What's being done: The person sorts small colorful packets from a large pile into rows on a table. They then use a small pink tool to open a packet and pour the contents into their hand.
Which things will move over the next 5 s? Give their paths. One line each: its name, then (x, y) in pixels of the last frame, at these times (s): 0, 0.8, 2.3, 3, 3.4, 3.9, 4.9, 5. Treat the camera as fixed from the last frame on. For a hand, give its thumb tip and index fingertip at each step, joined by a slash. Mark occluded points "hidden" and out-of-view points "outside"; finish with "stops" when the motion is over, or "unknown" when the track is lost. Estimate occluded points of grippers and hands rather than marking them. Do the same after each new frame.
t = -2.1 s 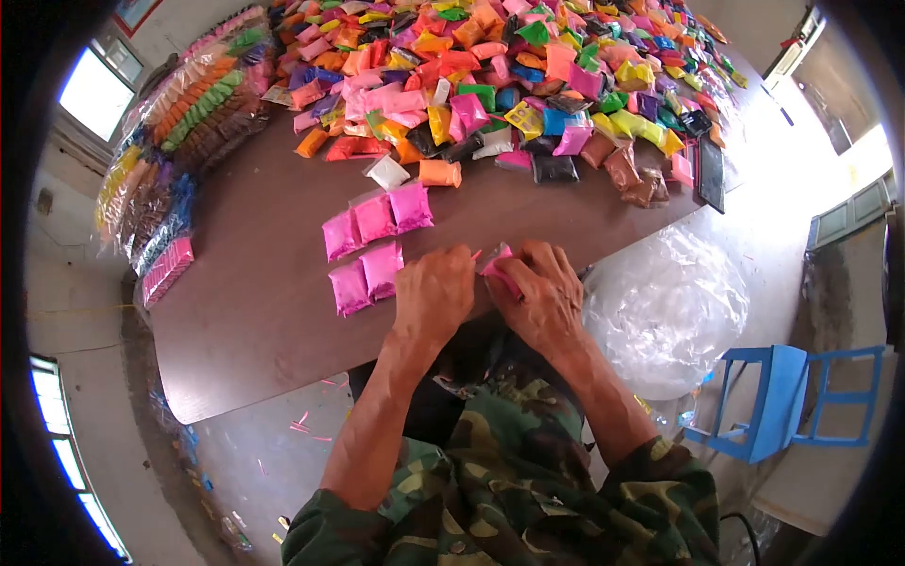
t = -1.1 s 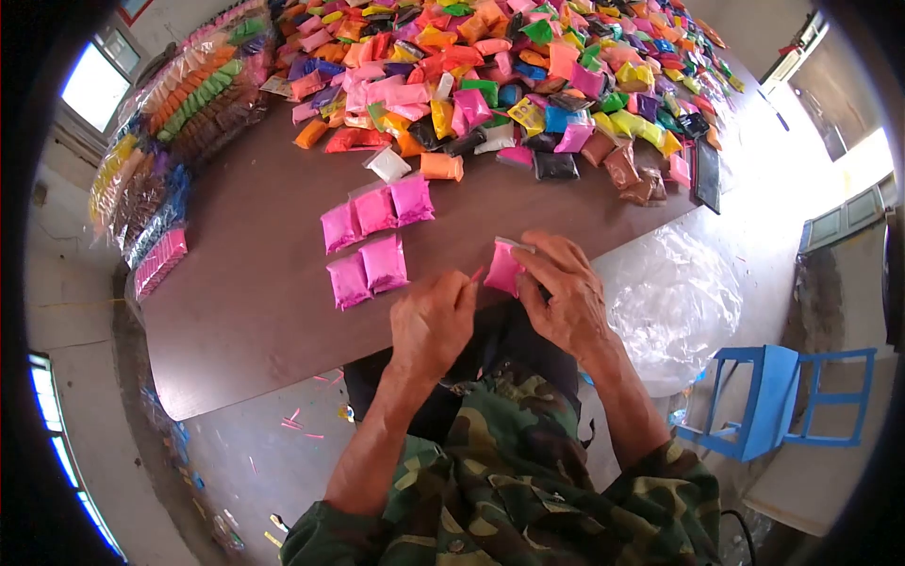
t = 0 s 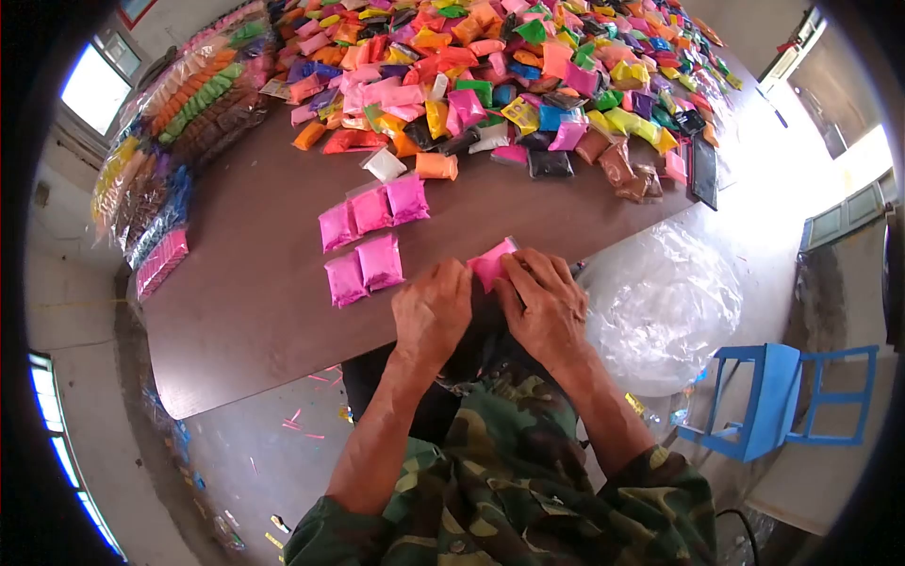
bright pink packet: (492, 265) (490, 262) (489, 251) (498, 258) (511, 253) (524, 265) (519, 287) (519, 286)
small pink stick tool: (468, 265) (465, 262) (460, 250) (488, 252) (506, 253) (486, 247) (496, 263) (497, 264)
left hand: (467, 273)/(456, 281) (463, 271)/(452, 278) (456, 265)/(449, 279) (479, 267)/(470, 271) (502, 262)/(490, 267) (484, 260)/(477, 266) (493, 280)/(484, 281) (490, 275)/(481, 278)
right hand: (507, 281)/(510, 261) (506, 279)/(511, 263) (510, 266)/(512, 247) (524, 265)/(519, 250) (534, 257)/(528, 247) (548, 266)/(532, 271) (528, 293)/(522, 295) (530, 292)/(524, 295)

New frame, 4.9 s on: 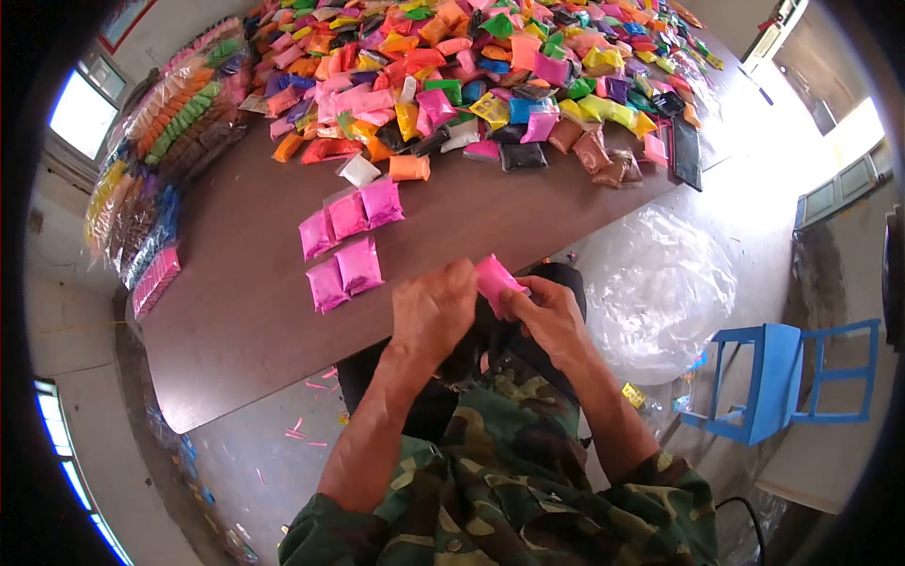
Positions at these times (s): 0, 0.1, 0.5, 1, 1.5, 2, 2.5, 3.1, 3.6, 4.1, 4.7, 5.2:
bright pink packet: (496, 282) (497, 281) (500, 277) (498, 275) (503, 276) (508, 295) (480, 299) (396, 262) (398, 249) stops
small pink stick tool: (471, 259) (472, 261) (478, 260) (476, 268) (473, 276) (470, 285) (275, 316) (246, 322) (251, 322) (250, 323) (255, 323) (258, 324)
left hand: (469, 276)/(460, 278) (466, 272)/(457, 275) (474, 272)/(466, 276) (485, 294)/(476, 298) (477, 284)/(474, 285) (460, 294)/(447, 298) (273, 329)/(275, 335) (245, 332)/(250, 337) (251, 332)/(253, 338) (248, 333)/(251, 337) (253, 333)/(254, 339) (256, 333)/(257, 336)
right hand: (505, 287)/(501, 290) (507, 286)/(503, 289) (510, 280)/(503, 289) (509, 284)/(500, 292) (505, 293)/(500, 290) (515, 318)/(517, 288) (489, 317)/(490, 285) (383, 228)/(400, 235) (408, 274)/(419, 242) (434, 263)/(444, 231) (478, 244)/(479, 229) (502, 209)/(506, 191)

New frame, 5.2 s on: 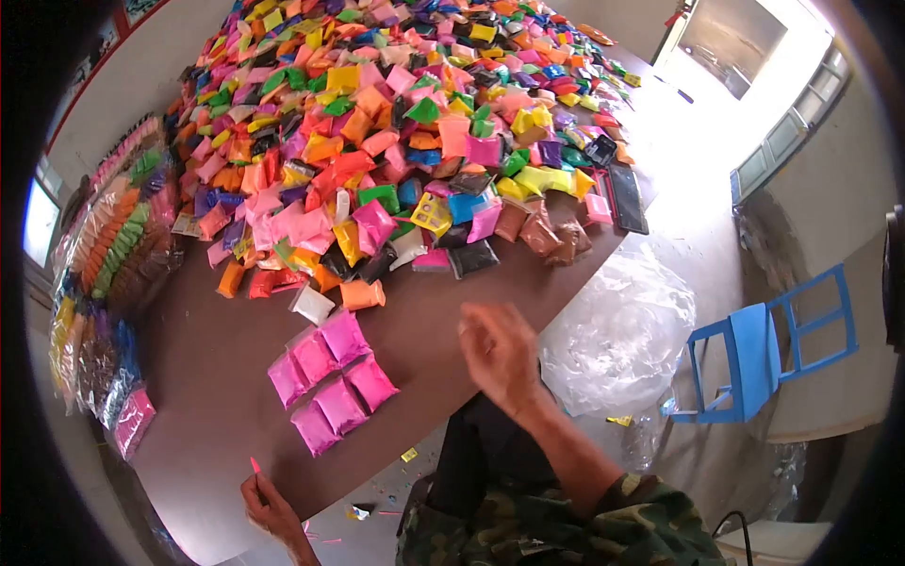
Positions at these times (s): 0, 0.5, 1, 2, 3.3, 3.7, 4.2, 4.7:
magenta packet: (484, 222) (464, 228) (362, 379) (430, 375) (468, 378) stops
small pink stick tool: (256, 467) (259, 466) (259, 467) (259, 466) (286, 470) hidden hidden hidden
left hand: (258, 476)/(258, 477) (260, 477)/(260, 476) (260, 477)/(260, 478) (261, 474)/(261, 476) (289, 485)/(286, 482) (458, 403)/(455, 399) (454, 395)/(450, 395) (452, 377)/(448, 381)
right hand: (467, 327)/(468, 310) (444, 247)/(467, 223) (359, 410)/(375, 358) (435, 414)/(423, 369) (475, 410)/(469, 389) stops

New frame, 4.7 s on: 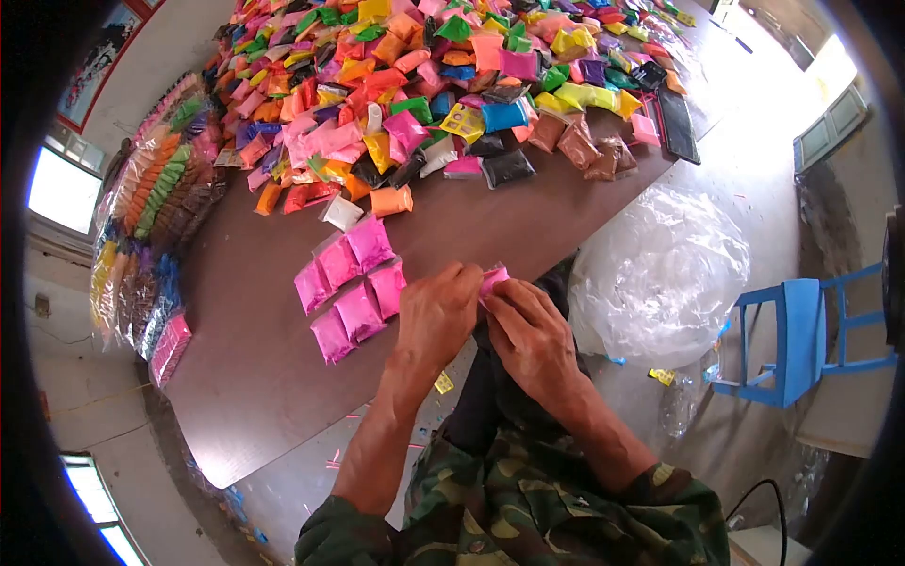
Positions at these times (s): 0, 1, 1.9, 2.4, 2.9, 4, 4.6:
magenta packet: (493, 282) (496, 278) (497, 283) (494, 288) (504, 308) (519, 330) (511, 359)
small pink stick tool: hidden hidden hidden (489, 256) (479, 281) (476, 322) (486, 374)
left hand: (474, 286)/(468, 289) (485, 276)/(475, 277) (484, 286)/(473, 286) (480, 274)/(469, 273) (469, 291)/(461, 293) (466, 336)/(462, 335) (471, 387)/(470, 383)
right hand: (497, 323)/(492, 296) (498, 321)/(495, 297) (499, 320)/(495, 299) (498, 322)/(494, 301) (515, 335)/(510, 309) (508, 350)/(520, 327) (518, 372)/(510, 347)

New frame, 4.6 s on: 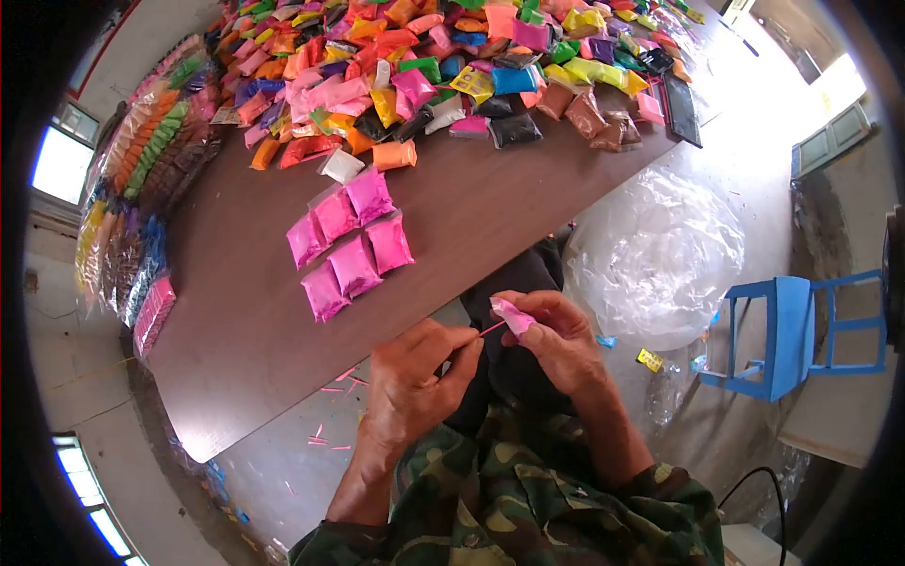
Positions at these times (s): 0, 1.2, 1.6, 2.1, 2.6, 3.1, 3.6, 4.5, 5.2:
magenta packet: (515, 317) (513, 333) (513, 332) (510, 333) (507, 342) (507, 355) (512, 359) (508, 371) (511, 364)
small pink stick tool: (491, 328) (492, 335) (492, 334) (489, 335) (482, 334) (492, 344) (498, 349) (493, 349) (497, 329)
left hand: (474, 343)/(475, 337) (476, 347)/(480, 338) (472, 347)/(479, 339) (469, 349)/(476, 341) (466, 353)/(471, 341) (475, 364)/(479, 351) (480, 368)/(486, 355) (470, 376)/(485, 353) (477, 359)/(484, 339)
right hand: (522, 330)/(514, 305) (524, 357)/(517, 328) (523, 358)/(517, 329) (516, 362)/(513, 330) (503, 370)/(497, 327) (514, 340)/(507, 320) (519, 343)/(518, 326) (510, 338)/(504, 330) (513, 334)/(507, 324)

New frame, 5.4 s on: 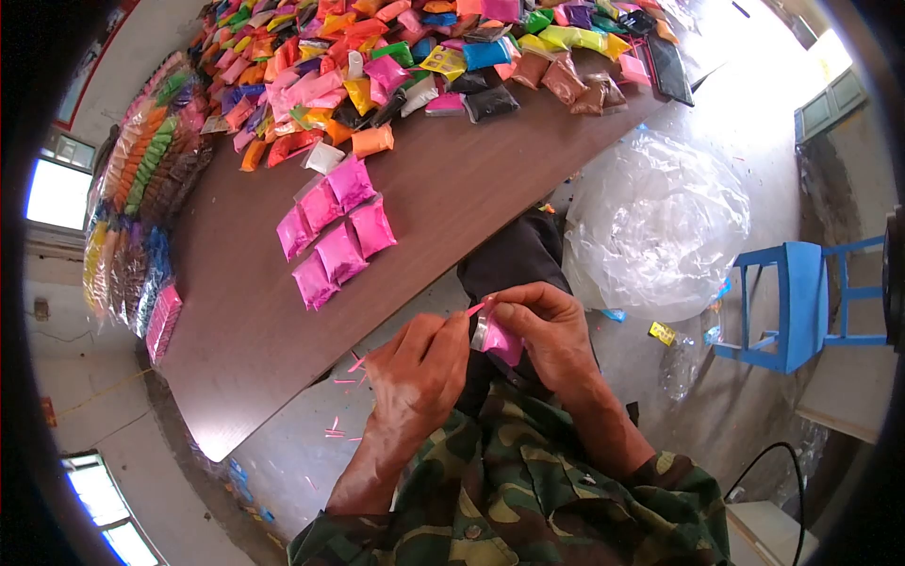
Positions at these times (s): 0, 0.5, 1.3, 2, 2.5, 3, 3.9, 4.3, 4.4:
magenta packet: (499, 337) (497, 342) (487, 352) (494, 344) (495, 345) (495, 348) (492, 355) stops
small pink stick tool: (475, 308) (478, 317) (461, 302) (474, 319) (469, 321) (471, 314) (451, 298) stops
right hand: (499, 307)/(492, 297) (493, 313)/(486, 301) (484, 318)/(476, 307) (490, 316)/(483, 305) (490, 317)/(483, 308) (490, 320)/(484, 310) (485, 328)/(481, 319) stops

